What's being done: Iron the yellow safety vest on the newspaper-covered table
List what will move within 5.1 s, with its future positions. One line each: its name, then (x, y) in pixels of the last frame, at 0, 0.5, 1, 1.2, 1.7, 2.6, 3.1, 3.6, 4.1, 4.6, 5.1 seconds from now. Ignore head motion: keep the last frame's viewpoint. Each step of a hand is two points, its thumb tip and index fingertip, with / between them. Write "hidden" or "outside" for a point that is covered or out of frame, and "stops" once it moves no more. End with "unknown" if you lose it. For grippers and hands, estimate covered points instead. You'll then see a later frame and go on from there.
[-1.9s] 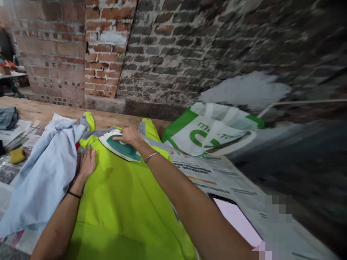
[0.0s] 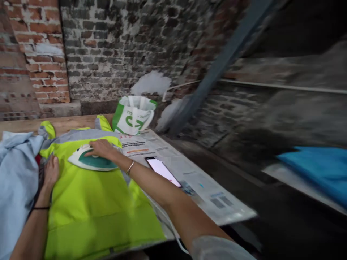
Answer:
white and teal steam iron: (93, 159) (93, 159) (95, 181) (89, 157) (89, 171) (81, 152) (99, 194) (95, 145) (102, 183) (96, 155) (96, 170)
left hand: (54, 158)/(53, 155) (58, 162)/(55, 158) stops
right hand: (83, 155)/(91, 148) (85, 155)/(93, 150) (86, 176)/(93, 168) (80, 151)/(88, 146) (80, 167)/(88, 160) (72, 147)/(81, 142) (91, 190)/(97, 180) (89, 142)/(95, 136) (96, 180)/(102, 172) (89, 150)/(96, 144) (90, 168)/(96, 161)

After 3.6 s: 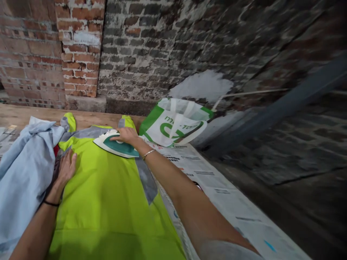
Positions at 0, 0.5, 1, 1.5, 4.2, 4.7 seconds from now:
white and teal steam iron: (117, 144) (119, 190) (116, 155) (113, 173) (120, 210) (116, 151)
right hand: (110, 139)/(118, 134) (113, 186)/(121, 178) (109, 148)/(117, 143) (107, 169)/(115, 163) (112, 202)/(121, 195) (109, 145)/(117, 140)

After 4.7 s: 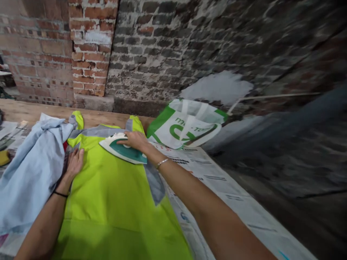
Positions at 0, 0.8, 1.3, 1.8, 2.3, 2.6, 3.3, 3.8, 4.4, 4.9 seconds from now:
white and teal steam iron: (123, 149) (121, 191) (110, 144) (114, 195) (119, 155) (123, 143) (125, 194) (113, 145) (118, 205) (114, 201)
right hand: (116, 143)/(125, 138) (114, 182)/(122, 176) (102, 137)/(110, 134) (108, 188)/(117, 182) (114, 150)/(121, 145) (117, 137)/(125, 131) (120, 186)/(128, 181) (105, 139)/(113, 136) (113, 201)/(121, 193) (107, 189)/(114, 182)

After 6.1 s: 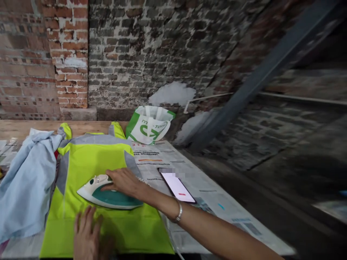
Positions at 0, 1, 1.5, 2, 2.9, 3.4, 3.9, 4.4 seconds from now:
white and teal steam iron: (110, 193) (111, 167) (111, 175) (101, 152) (96, 152) (105, 180) (111, 163) (109, 153)
left hand: (106, 231)/(104, 217) (116, 230)/(117, 223) (115, 234)/(118, 225) unknown
right hand: (102, 188)/(108, 180) (103, 163)/(110, 158) (102, 170)/(108, 163) (93, 145)/(100, 142) (89, 145)/(97, 143) (97, 177)/(103, 169) (104, 159)/(109, 153) (102, 150)/(108, 145)

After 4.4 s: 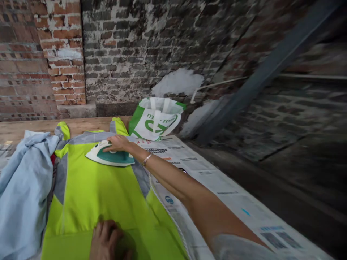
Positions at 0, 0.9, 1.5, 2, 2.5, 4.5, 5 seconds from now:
white and teal steam iron: (110, 155) (104, 150) (113, 191) (110, 191) (102, 154) (103, 157) (108, 169)
left hand: (122, 248)/(123, 236) (124, 252)/(125, 239) (121, 247)/(123, 238) (120, 235)/(120, 232) (127, 240)/(122, 229) unknown
right hand: (102, 151)/(108, 145) (96, 143)/(104, 139) (107, 188)/(104, 169) (101, 180)/(109, 172) (94, 143)/(98, 146) (97, 147)/(105, 143) (101, 164)/(108, 156)

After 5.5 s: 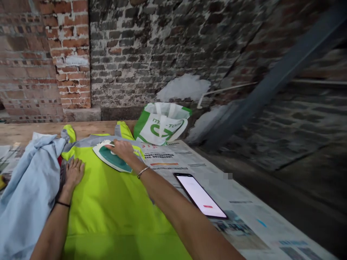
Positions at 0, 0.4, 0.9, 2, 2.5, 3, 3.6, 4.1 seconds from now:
white and teal steam iron: (113, 157) (113, 172) (106, 161) (111, 175) (109, 165) (112, 184) (110, 162) (114, 181)
right hand: (106, 145)/(115, 145) (106, 164)/(114, 159) (100, 151)/(109, 149) (104, 165)/(114, 160) (101, 152)/(111, 152) (105, 177)/(115, 171) (103, 149)/(112, 149) (109, 176)/(118, 168)

